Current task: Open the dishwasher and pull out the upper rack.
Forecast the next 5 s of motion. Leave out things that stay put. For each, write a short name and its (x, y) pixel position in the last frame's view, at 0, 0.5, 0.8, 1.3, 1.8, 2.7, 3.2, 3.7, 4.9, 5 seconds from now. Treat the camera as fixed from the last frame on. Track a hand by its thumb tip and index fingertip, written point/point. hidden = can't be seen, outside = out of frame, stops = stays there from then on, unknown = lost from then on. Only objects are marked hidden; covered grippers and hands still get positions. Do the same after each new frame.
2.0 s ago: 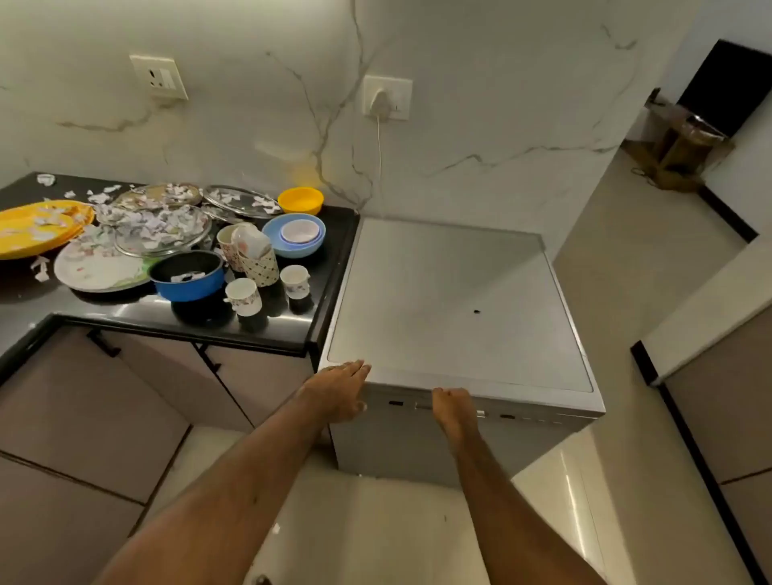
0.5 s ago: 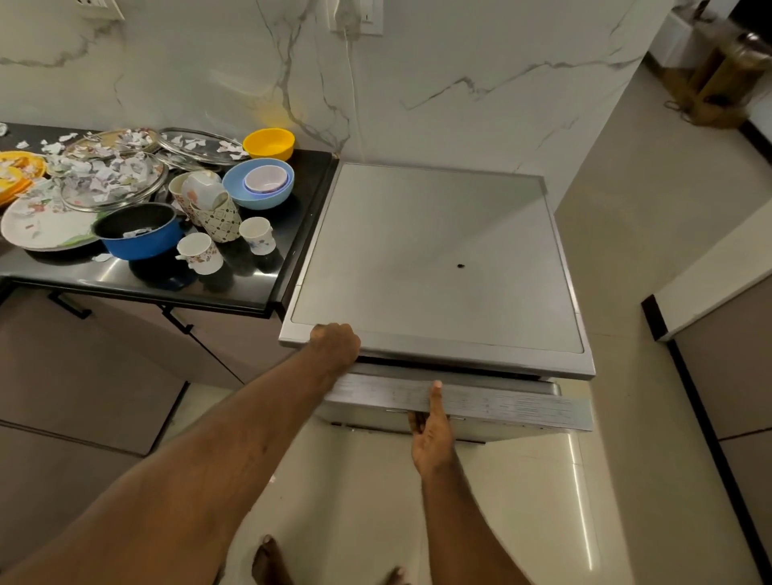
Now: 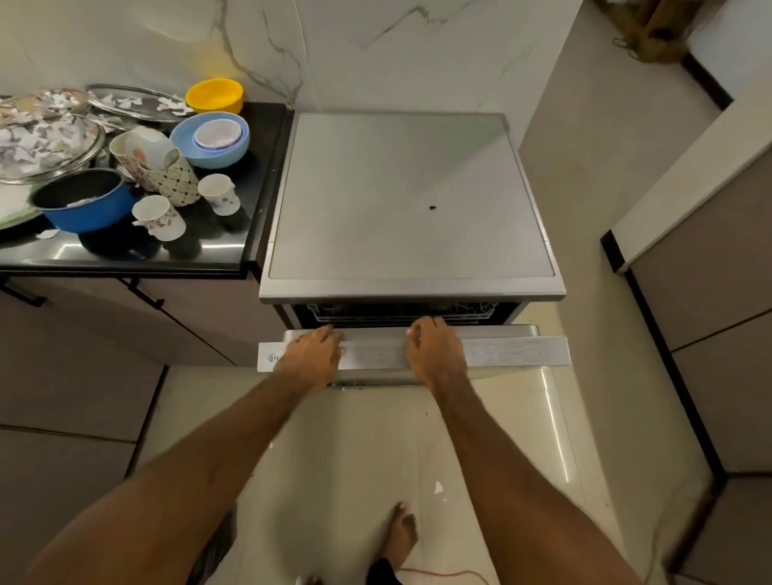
dishwasher door: (410, 359) (411, 414) (412, 447) (410, 464) (407, 464) (407, 459) (403, 474) stops
upper wire dishwasher rack: (404, 312) (404, 312) (404, 312) (404, 312) (404, 312) (404, 312) (404, 312) (404, 308) (412, 386) (413, 386)
left hand: (341, 348)/(339, 336) (331, 430)/(337, 426) (333, 505)/(358, 457) (346, 561)/(378, 480) (353, 578)/(377, 502) (360, 534)/(376, 483) (376, 365)/(385, 331) (370, 360)/(373, 321) (372, 528)/(373, 466) (374, 529)/(373, 469)
right hand: (413, 330)/(417, 334) (419, 426)/(419, 425) (414, 504)/(422, 492) (411, 555)/(415, 474) (401, 569)/(416, 496) (402, 562)/(407, 498) (421, 370)/(421, 332) (434, 356)/(426, 319) (460, 510)/(441, 458) (461, 514)/(441, 461)

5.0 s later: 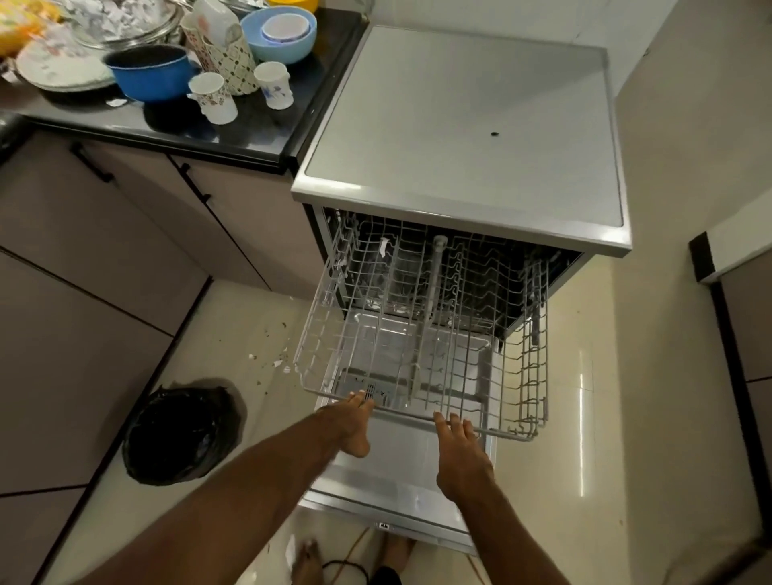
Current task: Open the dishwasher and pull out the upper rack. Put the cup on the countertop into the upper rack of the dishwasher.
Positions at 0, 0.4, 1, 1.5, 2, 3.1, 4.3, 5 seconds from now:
upper wire dishwasher rack: (432, 328) (426, 330) (422, 342) (423, 319) stops
white cup with orange flower: (215, 22) (215, 22) (215, 22) (215, 22) (215, 22) (215, 22) (219, 20) outside
left hand: (358, 447)/(371, 395) (351, 460)/(369, 403) (334, 468)/(371, 417) (328, 355)/(351, 288) (92, 218)/(41, 109) (2, 121)/outside (196, 18)/(202, 15) outside
right hand: (452, 459)/(443, 403) (445, 465)/(440, 408) (424, 482)/(432, 435) (391, 341)/(424, 291) (206, 215)/(223, 139) (103, 110)/(118, 31) (200, 39)/outside outside

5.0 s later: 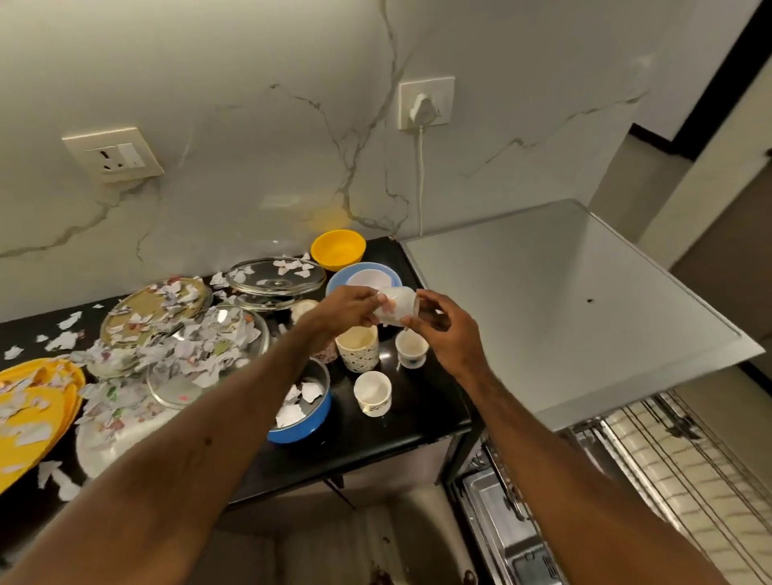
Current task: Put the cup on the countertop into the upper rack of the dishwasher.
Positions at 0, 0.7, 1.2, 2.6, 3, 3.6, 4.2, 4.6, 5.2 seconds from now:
white cup with orange flower: (396, 305) (568, 355) (634, 437) (559, 441) stops
left hand: (382, 297)/(386, 304) (564, 351)/(563, 358) (552, 407)/(575, 377) (548, 410)/(589, 370) (545, 408)/(588, 368) (546, 407)/(589, 371) (547, 409)/(566, 371) (506, 391)/(507, 348) (415, 378)/(416, 335)
right hand: (406, 323)/(420, 296) (582, 375)/(592, 347) (651, 441)/(650, 433) (567, 450)/(569, 439) unknown

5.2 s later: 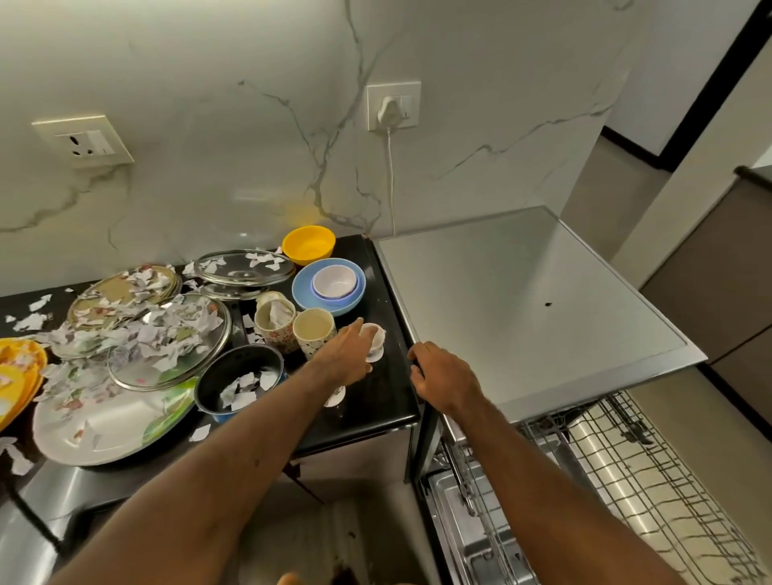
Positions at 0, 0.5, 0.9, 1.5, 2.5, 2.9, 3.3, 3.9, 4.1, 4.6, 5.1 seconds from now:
white cup with blue flowers: (373, 341) (376, 343) (424, 351) (510, 414) (567, 466) (538, 467) (531, 467) stops
left hand: (368, 370)/(373, 329) (375, 354)/(375, 318) (422, 351)/(414, 330) (510, 429)/(501, 397) (554, 477)/(554, 464) (527, 485)/(532, 468) (531, 486)/(530, 475) (520, 490)/(524, 465) (516, 490)/(524, 463) (545, 475)/(562, 436) (552, 427)/(576, 372)
right hand: (413, 367)/(413, 360) (412, 366)/(414, 354) (437, 355)/(438, 352) (531, 423)/(533, 411) (564, 476)/(580, 458) (535, 477)/(548, 449) (529, 481)/(540, 448) (531, 487)/(539, 453) (542, 496)/(543, 455) (551, 466)/(563, 430) (552, 402)/(573, 365)

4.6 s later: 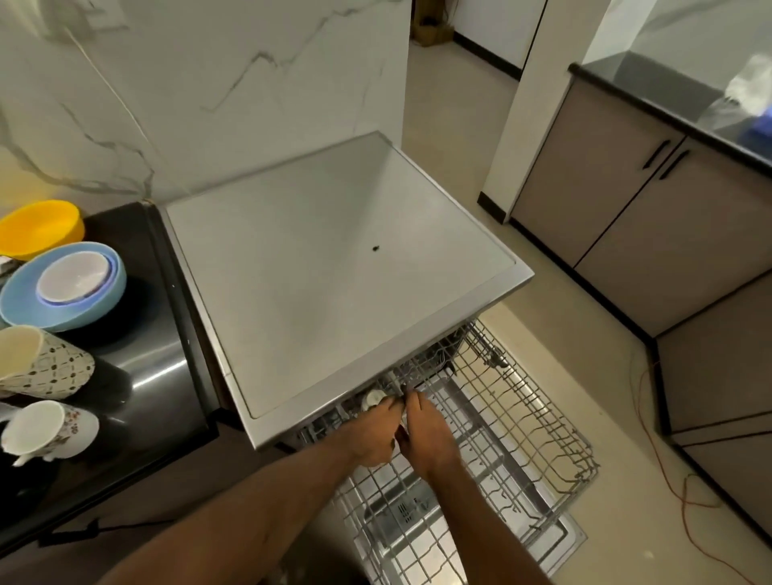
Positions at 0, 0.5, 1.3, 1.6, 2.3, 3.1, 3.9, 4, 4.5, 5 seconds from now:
white cup with small red floral print: (51, 432) (51, 432) (73, 422) (84, 419) (207, 371) (410, 442) (410, 451) (408, 454) (401, 455) (400, 454)
left hand: (387, 442)/(405, 393) (362, 400)/(381, 329) (38, 450)/(9, 386) (49, 454)/(24, 394) (179, 402)/(187, 362) (389, 460)/(391, 413) (369, 465)/(371, 413) (368, 467)/(372, 416) (370, 477)/(370, 427) (369, 482)/(371, 430)
right hand: (393, 431)/(404, 387) (359, 371)/(378, 321) (59, 438)/(82, 372) (46, 459)/(68, 393) (212, 383)/(227, 362) (416, 461)/(431, 433) (405, 469)/(415, 429) (403, 473)/(411, 432) stops

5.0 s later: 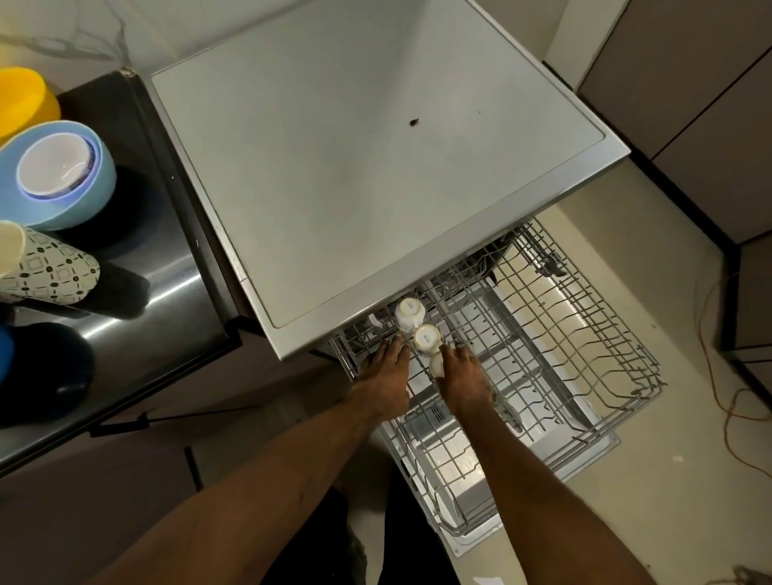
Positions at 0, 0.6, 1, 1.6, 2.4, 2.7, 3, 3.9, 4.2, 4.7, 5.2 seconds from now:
tall cream mug with black geometric pattern: (46, 264) (46, 264) (46, 264) (46, 264) (50, 253) (94, 238) (204, 214) (426, 344) (395, 349) (382, 352) (368, 345)
left hand: (404, 391)/(406, 341) (430, 349)/(441, 288) (385, 315)/(386, 244) (121, 311)/(80, 234) (1, 282)/(14, 255) (18, 241)/(27, 220) (119, 210)/(136, 199) (347, 333)/(346, 336) (329, 330)/(334, 325) (331, 414)/(334, 386) (329, 402)/(331, 349)
right hand: (434, 382)/(446, 346) (443, 328)/(475, 291) (403, 290)/(431, 240) (161, 291)/(167, 227) (94, 308)/(102, 241) (81, 271)/(123, 211) (178, 208)/(230, 197) (444, 332)/(442, 335) (378, 356)/(408, 325) (369, 373)/(378, 326) (359, 366)/(356, 320)

